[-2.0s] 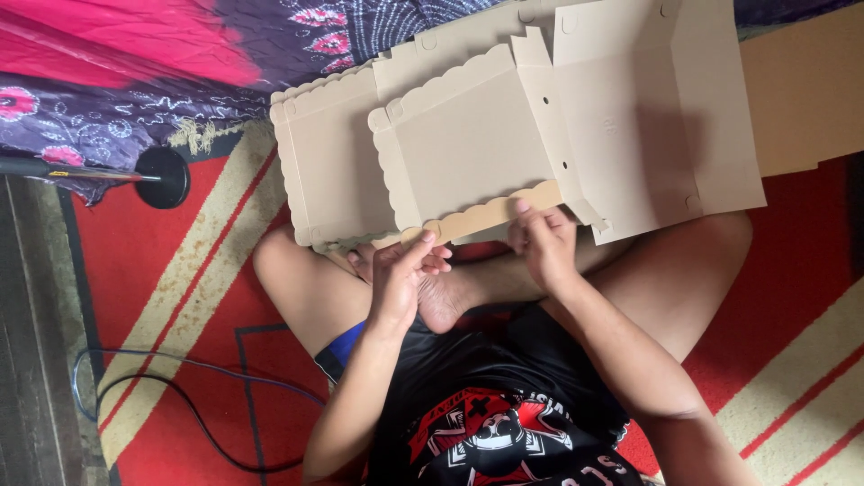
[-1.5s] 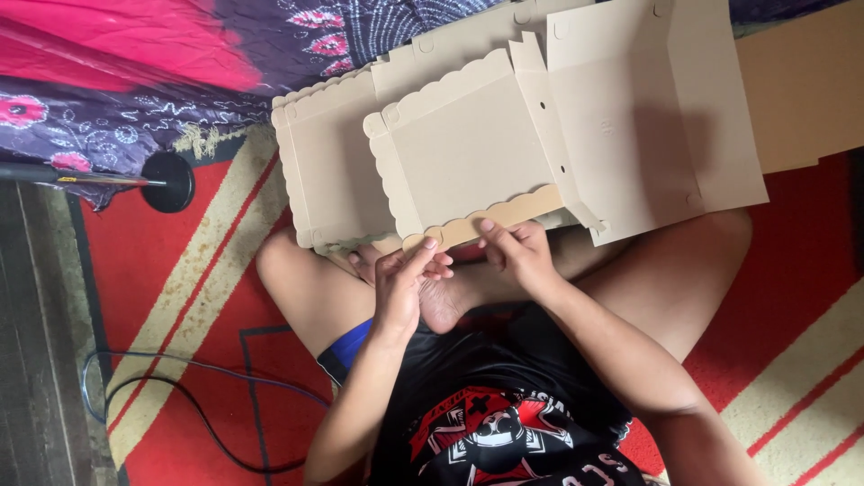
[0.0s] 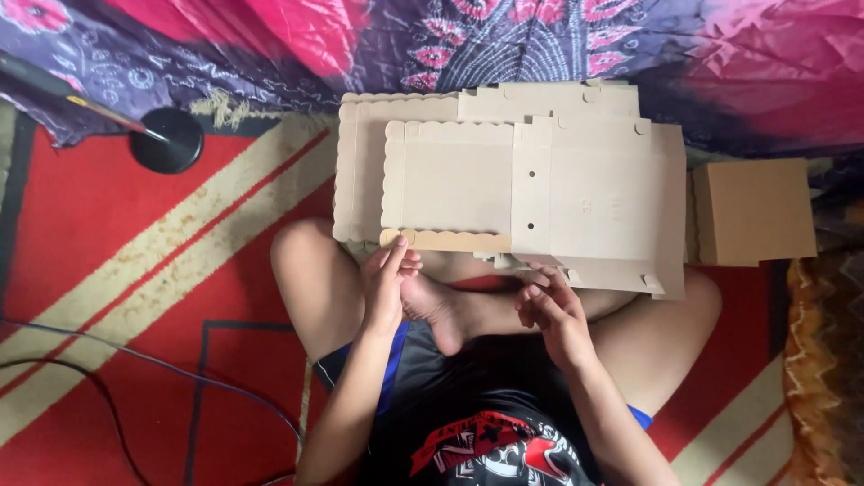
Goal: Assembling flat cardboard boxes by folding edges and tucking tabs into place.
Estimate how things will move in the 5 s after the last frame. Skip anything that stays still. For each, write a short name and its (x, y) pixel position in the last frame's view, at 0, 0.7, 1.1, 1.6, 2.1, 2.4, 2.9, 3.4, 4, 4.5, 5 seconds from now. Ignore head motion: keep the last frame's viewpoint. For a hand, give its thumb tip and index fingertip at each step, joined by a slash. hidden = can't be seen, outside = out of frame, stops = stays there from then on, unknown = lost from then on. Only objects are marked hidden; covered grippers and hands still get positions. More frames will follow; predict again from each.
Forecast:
flat cardboard box blank with scalloped edges: (543, 200) (545, 202) (548, 198) (562, 198) (555, 200) (551, 203) (557, 206) (568, 251) (582, 228) (550, 214) (587, 220)
left hand: (405, 235)/(409, 251) (386, 241)/(405, 257) (432, 264)/(430, 271) (523, 274)/(523, 267) (524, 258)/(534, 239) (519, 257)/(530, 241) (534, 264)/(531, 250) (576, 311)/(571, 298) (567, 374)/(554, 347) (562, 318)/(544, 295) (576, 316)/(539, 290)
right hand: (530, 289)/(527, 267) (555, 266)/(556, 250) (537, 259)/(536, 243) (558, 278)/(551, 268) (573, 279)/(569, 268) (547, 277)/(545, 264) (544, 294)/(541, 286) (570, 297)/(544, 298) (607, 274)/(599, 301) (563, 291)/(565, 286) (572, 305)/(582, 276)

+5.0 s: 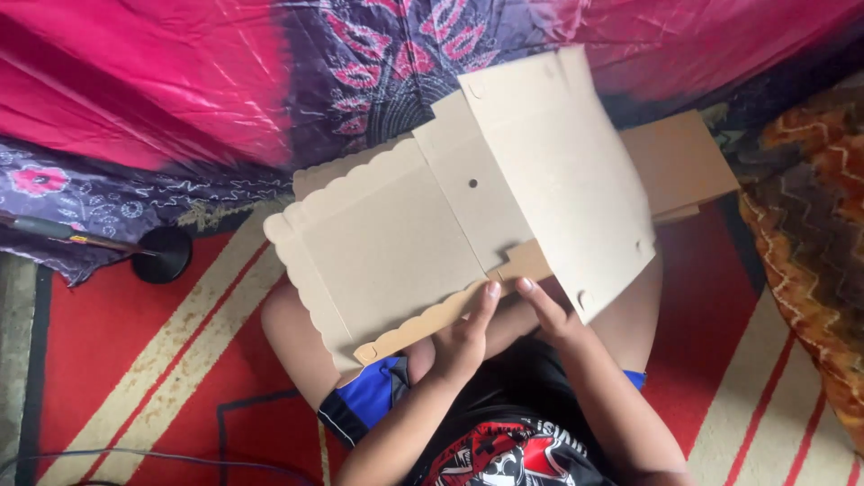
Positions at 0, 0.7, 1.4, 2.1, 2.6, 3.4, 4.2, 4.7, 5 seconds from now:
flat cardboard box blank with scalloped edges: (497, 205) (471, 227) (472, 231) (467, 233) stops
left hand: (501, 283)/(476, 275) (468, 270)/(475, 291) (473, 281)/(483, 294) (467, 288)/(476, 299) (465, 287)/(473, 302) (469, 288)/(472, 297) (460, 289)/(469, 299) (461, 288)/(471, 296) (467, 285)/(470, 294)
right hand: (516, 282)/(521, 256) (469, 268)/(471, 276) (494, 258)/(499, 268) (493, 256)/(504, 269) (474, 282)/(475, 290) (478, 275)/(487, 297) (482, 273)/(490, 289) (482, 276)/(488, 287) (466, 280)/(470, 290)

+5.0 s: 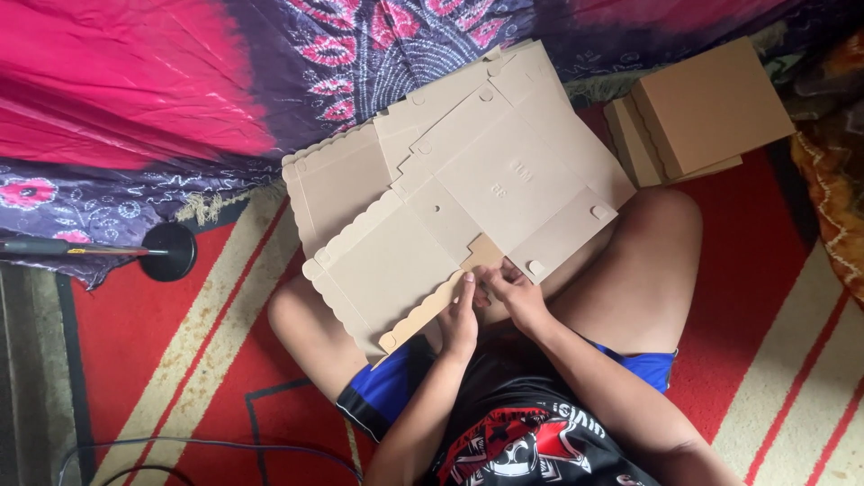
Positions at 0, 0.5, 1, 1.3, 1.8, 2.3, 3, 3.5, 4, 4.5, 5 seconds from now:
flat cardboard box blank with scalloped edges: (463, 219) (462, 219) (470, 209) (479, 214) (474, 204) (495, 189) (507, 180) (506, 181) (507, 185) (508, 183) (507, 177)
left hand: (473, 271)/(478, 278) (468, 273)/(480, 282) (475, 270)/(484, 283) (464, 261)/(475, 273) (466, 266)/(475, 277) (463, 267)/(461, 260) (450, 271)/(471, 289) (446, 273)/(461, 296) (451, 276)/(460, 302) (456, 276)/(465, 302) (441, 275)/(454, 300)
right hand: (470, 268)/(474, 279) (482, 255)/(492, 273) (488, 257)/(491, 271) (473, 272)/(482, 287) (469, 256)/(479, 270) (473, 261)/(478, 269) (489, 249)/(492, 265) (490, 252)/(488, 266) (456, 271)/(461, 289) (498, 249)/(496, 264) (500, 247)/(497, 264)

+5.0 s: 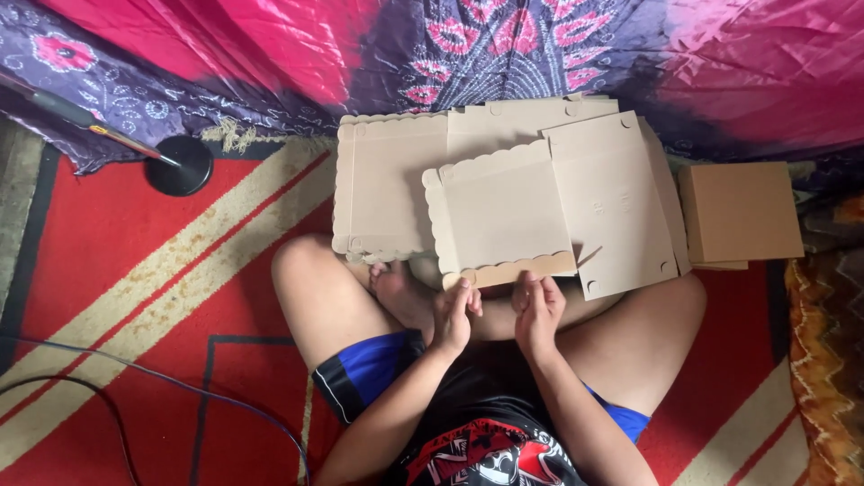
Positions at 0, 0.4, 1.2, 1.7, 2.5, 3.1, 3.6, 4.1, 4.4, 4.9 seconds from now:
flat cardboard box blank with scalloped edges: (562, 209) (559, 208) (561, 204) (543, 217) (534, 221) (498, 223) (496, 226) (478, 237) (474, 242) (463, 245)
left hand: (466, 279)/(471, 307) (469, 281)/(475, 308) (448, 281)/(456, 307) (462, 279)/(466, 296) (479, 282)/(478, 312) (468, 270)/(474, 300) (498, 283)/(494, 309) (494, 269)/(493, 304) (491, 276)/(489, 309) (516, 277)/(520, 296)
right hand: (532, 271)/(524, 286) (539, 267)/(532, 281) (524, 265)/(520, 279) (520, 270)/(521, 279) (530, 267)/(527, 279) (498, 281)/(517, 285) (523, 266)/(521, 286) (529, 262)/(523, 302) (570, 253)/(560, 277) (579, 254)/(566, 272)

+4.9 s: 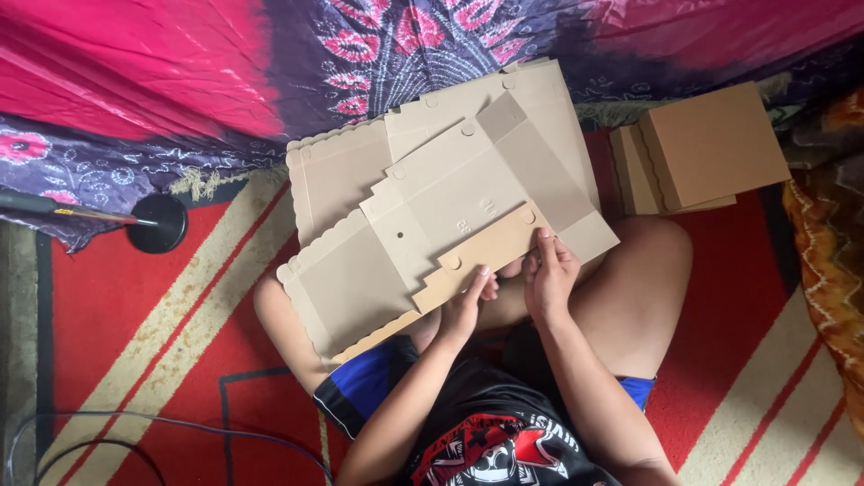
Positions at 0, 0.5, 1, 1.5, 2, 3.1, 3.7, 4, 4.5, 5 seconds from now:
flat cardboard box blank with scalloped edges: (427, 246) (419, 251) (434, 251) (432, 255) (427, 253) (435, 262) (431, 264) (440, 265) stops
left hand: (486, 266)/(495, 284) (488, 265)/(502, 286) (485, 275)/(502, 296) (482, 278)/(495, 310) (475, 272)/(487, 308) (486, 282)/(499, 321) (478, 281)/(490, 317) (491, 287)/(504, 327) stops
right hand: (546, 230)/(536, 250) (509, 248)/(504, 268) (540, 238)/(533, 254) (547, 228)/(542, 247) (517, 243)/(512, 256) (534, 236)/(527, 257) (501, 257)/(493, 275) (538, 238)/(525, 256) (529, 244)/(518, 269) (541, 241)/(526, 260)

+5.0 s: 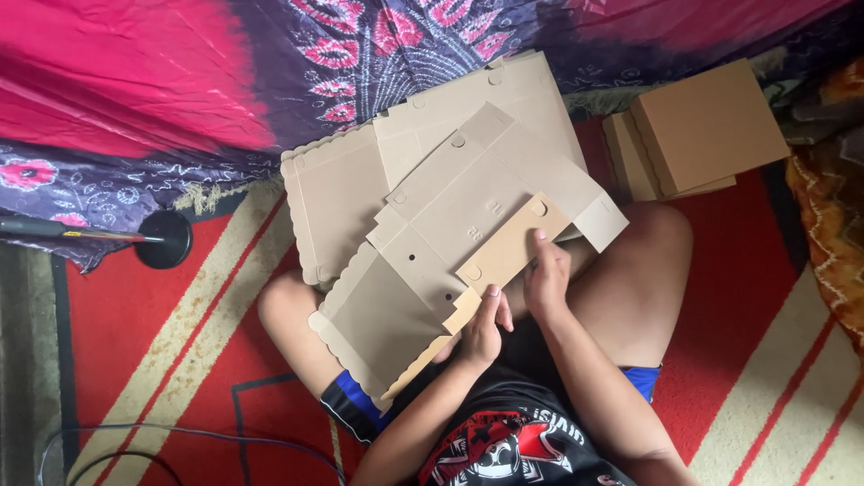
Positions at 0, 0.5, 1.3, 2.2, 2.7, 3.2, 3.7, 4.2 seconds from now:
flat cardboard box blank with scalloped edges: (440, 266) (429, 262) (430, 259) (439, 255) (442, 248) (435, 252) stops
left hand: (493, 284)/(506, 324) (477, 281)/(492, 312) (482, 278)/(496, 313) (483, 277)/(488, 302) (481, 271)/(492, 292) (476, 279)/(479, 313) (474, 279)/(474, 313) (468, 279)/(467, 309)
right hand: (540, 236)/(525, 256) (507, 253)/(502, 285) (514, 249)/(510, 269) (510, 256)/(511, 282) (494, 262)/(493, 276) (538, 226)/(528, 249) (519, 236)/(513, 257) (480, 272)/(476, 289)

